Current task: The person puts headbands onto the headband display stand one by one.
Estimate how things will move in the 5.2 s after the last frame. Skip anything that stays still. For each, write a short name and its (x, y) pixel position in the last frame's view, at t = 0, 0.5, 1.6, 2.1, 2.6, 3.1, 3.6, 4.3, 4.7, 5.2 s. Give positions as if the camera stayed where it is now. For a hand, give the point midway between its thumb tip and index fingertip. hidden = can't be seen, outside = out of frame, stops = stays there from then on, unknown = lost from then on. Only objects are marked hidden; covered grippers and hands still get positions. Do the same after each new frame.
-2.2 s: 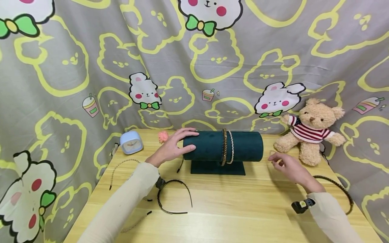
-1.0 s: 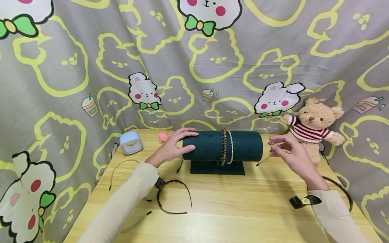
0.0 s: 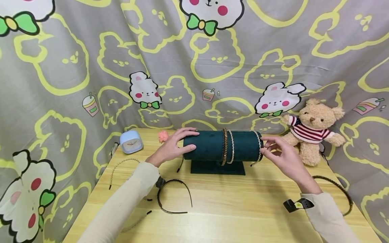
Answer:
thin pale braided headband: (260, 147) (259, 147) (255, 148) (250, 147) (245, 146) (240, 146) stops
right hand: (262, 145) (261, 149) (256, 149) (252, 151) (246, 151) (242, 152) (239, 152) (279, 146) (314, 152) (338, 167)

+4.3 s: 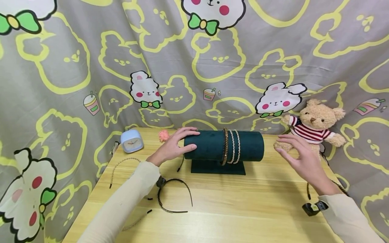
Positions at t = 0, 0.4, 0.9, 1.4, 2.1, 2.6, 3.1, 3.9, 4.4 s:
brown toothed headband: (337, 186) (337, 186) (337, 186) (335, 191) (325, 187) (322, 186) (317, 185) (308, 183) (302, 178)
right hand: (280, 146) (314, 152) (339, 168) (343, 181) (338, 189) (336, 188) (333, 188) (321, 184) (322, 178)

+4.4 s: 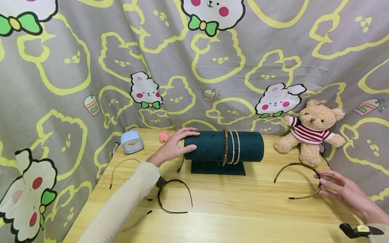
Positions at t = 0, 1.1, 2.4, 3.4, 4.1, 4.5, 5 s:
brown toothed headband: (301, 178) (288, 155) (260, 147) (255, 146) (247, 146) stops
right hand: (322, 178) (297, 153) (266, 144) (260, 152) (250, 153) (247, 153) (254, 146)

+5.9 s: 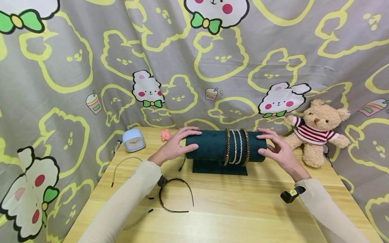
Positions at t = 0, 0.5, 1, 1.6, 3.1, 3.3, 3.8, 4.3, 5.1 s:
black toothed headband with pale beaded top: (175, 194) (175, 194) (175, 194) (175, 194) (176, 194) (176, 193) (174, 192) (168, 191) (165, 182)
left hand: (200, 140) (200, 140) (199, 140) (175, 143) (167, 188) (168, 189) (166, 185) (162, 179) (157, 171)

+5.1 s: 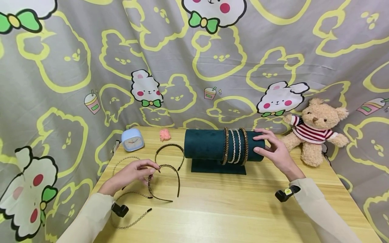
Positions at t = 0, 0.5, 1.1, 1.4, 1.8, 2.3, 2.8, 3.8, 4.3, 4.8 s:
black toothed headband with pale beaded top: (163, 181) (162, 169) (167, 152) (171, 149) (176, 143) (181, 142) (185, 142) (188, 142) stops
left hand: (156, 170) (156, 160) (161, 146) (166, 142) (172, 136) (180, 136) (186, 134) (189, 141) (189, 148) (191, 149)

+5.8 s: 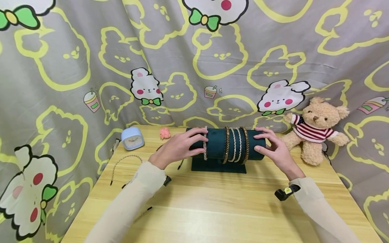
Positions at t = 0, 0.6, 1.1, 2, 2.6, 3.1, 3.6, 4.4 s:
black toothed headband with pale beaded top: (205, 143) (215, 144) stops
thin pale braided headband: (140, 215) (140, 215) (140, 215) (140, 215) (140, 215) (140, 215) (130, 208) (130, 206)
left hand: (206, 148) (217, 148) (219, 148) (179, 149) (142, 163) (124, 184) (119, 200) (120, 196)

